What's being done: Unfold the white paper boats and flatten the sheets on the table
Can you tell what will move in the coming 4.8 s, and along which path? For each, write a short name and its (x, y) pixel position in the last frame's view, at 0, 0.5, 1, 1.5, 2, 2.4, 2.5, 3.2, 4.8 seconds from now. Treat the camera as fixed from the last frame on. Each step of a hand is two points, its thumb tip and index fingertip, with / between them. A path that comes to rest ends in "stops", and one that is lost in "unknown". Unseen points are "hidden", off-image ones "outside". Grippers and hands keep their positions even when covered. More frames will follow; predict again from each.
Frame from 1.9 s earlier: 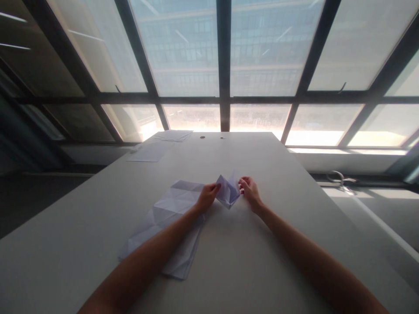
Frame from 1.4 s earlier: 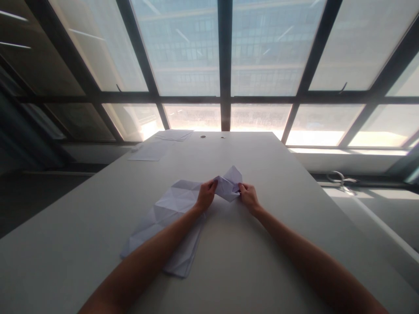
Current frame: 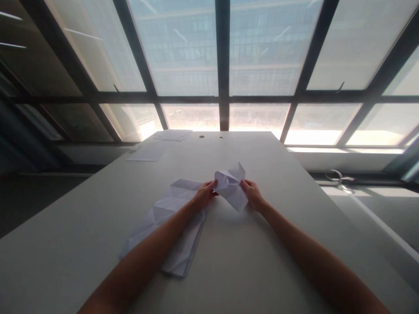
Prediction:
white origami boat paper: (232, 187) (226, 191) (224, 193) (222, 197) (225, 194) (231, 181) (235, 179) (231, 192) (258, 189)
left hand: (217, 181)/(221, 185) (216, 180)/(218, 181) (211, 177)/(211, 182) (216, 179)/(210, 176) (223, 186)/(216, 173) (225, 191)/(215, 169) (226, 195)/(223, 175) (222, 186)/(223, 175) (217, 181)/(218, 190)
right hand: (240, 181)/(236, 184) (236, 184)/(237, 192) (235, 185)/(237, 193) (232, 189)/(237, 173) (231, 188)/(241, 174) (239, 183)/(246, 174) (242, 182)/(248, 174) (235, 187)/(235, 188) unknown

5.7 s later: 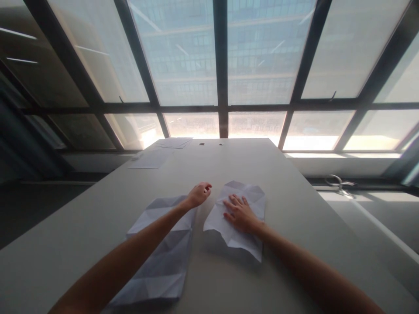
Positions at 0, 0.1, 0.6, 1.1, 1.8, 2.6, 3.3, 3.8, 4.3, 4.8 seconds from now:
white origami boat paper: (237, 218) (236, 218) (234, 219) (235, 220) (238, 218) (235, 207) (240, 205) stops
left hand: (210, 191)/(213, 188) (218, 189)/(220, 182) (220, 186)/(220, 185) (229, 201)/(232, 192) (231, 204)/(232, 193) (233, 208)/(234, 196) (239, 224)/(244, 205) (239, 216)/(238, 197) (239, 217)/(237, 197) (235, 209)/(238, 197)
right hand: (225, 215)/(223, 202) (224, 217)/(220, 204) (222, 222)/(217, 209) (230, 204)/(226, 202) (246, 186)/(246, 186) (234, 206)/(234, 194) (247, 192)/(249, 183) (237, 201)/(238, 191) (251, 191)/(255, 179) (238, 201)/(237, 191)

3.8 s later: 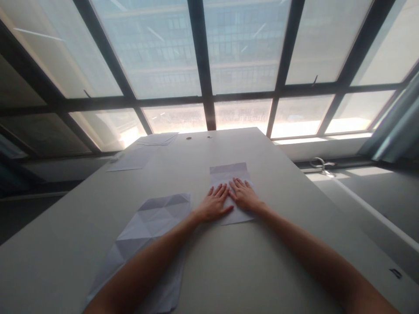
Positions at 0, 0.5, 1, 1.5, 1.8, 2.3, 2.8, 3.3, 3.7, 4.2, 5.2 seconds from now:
white origami boat paper: (232, 193) (233, 194) (232, 193) (234, 194) (233, 193) (233, 194) (232, 200) (233, 203) (232, 202) (233, 203) (234, 205)
right hand: (230, 193)/(230, 182) (243, 182)/(246, 169) (231, 193)/(229, 183) (253, 181)/(249, 169) (230, 193)/(223, 182) (237, 186)/(237, 177) (230, 192)/(226, 186) (242, 183)/(243, 175) (233, 190)/(228, 182) (232, 189)/(232, 180) (241, 184)/(243, 176)

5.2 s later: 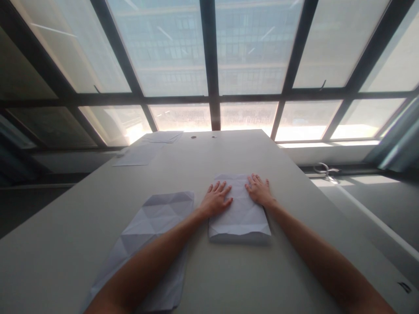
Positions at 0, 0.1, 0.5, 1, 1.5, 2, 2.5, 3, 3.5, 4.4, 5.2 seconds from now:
white origami boat paper: (238, 206) (238, 206) (237, 204) (241, 197) (234, 190) (236, 188) (234, 185) (237, 188) (239, 188) (237, 192) (237, 193)
right hand: (246, 185)/(247, 177) (248, 184)/(249, 177) (236, 193)/(231, 184) (241, 188)/(240, 179) (233, 196)/(230, 187) (236, 194)/(232, 186) (240, 188)/(240, 180) (237, 189)/(232, 184) (243, 187)/(242, 179) (236, 195)/(234, 184) (236, 193)/(236, 184)

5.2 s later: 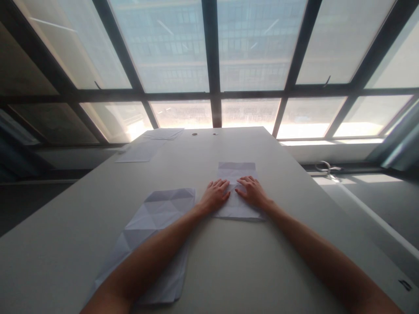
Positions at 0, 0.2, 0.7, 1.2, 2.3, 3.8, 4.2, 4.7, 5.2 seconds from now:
left hand: (229, 193)/(231, 183) (230, 193)/(230, 182) (227, 190)/(227, 185) (222, 178)/(219, 180) (220, 183)/(215, 171) (234, 197)/(236, 187) stops
right hand: (237, 190)/(237, 181) (237, 191)/(238, 179) (240, 189)/(239, 187) (244, 177)/(245, 176) (251, 177)/(252, 174) (250, 182)/(251, 170) (249, 180)/(248, 169) (239, 186)/(240, 178) (247, 182)/(244, 170)

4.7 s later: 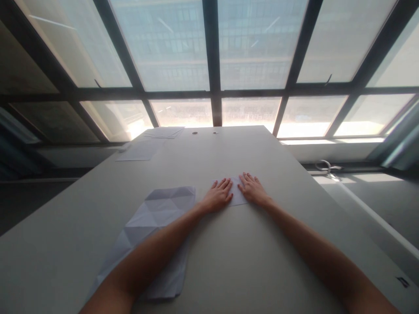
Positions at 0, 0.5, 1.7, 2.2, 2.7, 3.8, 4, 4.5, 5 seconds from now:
right hand: (239, 185)/(240, 176) (248, 180)/(245, 169) (240, 186)/(243, 177) (232, 192)/(231, 181) (240, 186)/(243, 177) (237, 189)/(236, 180) (236, 189)/(236, 180) (236, 189)/(236, 179) (254, 179)/(255, 171)

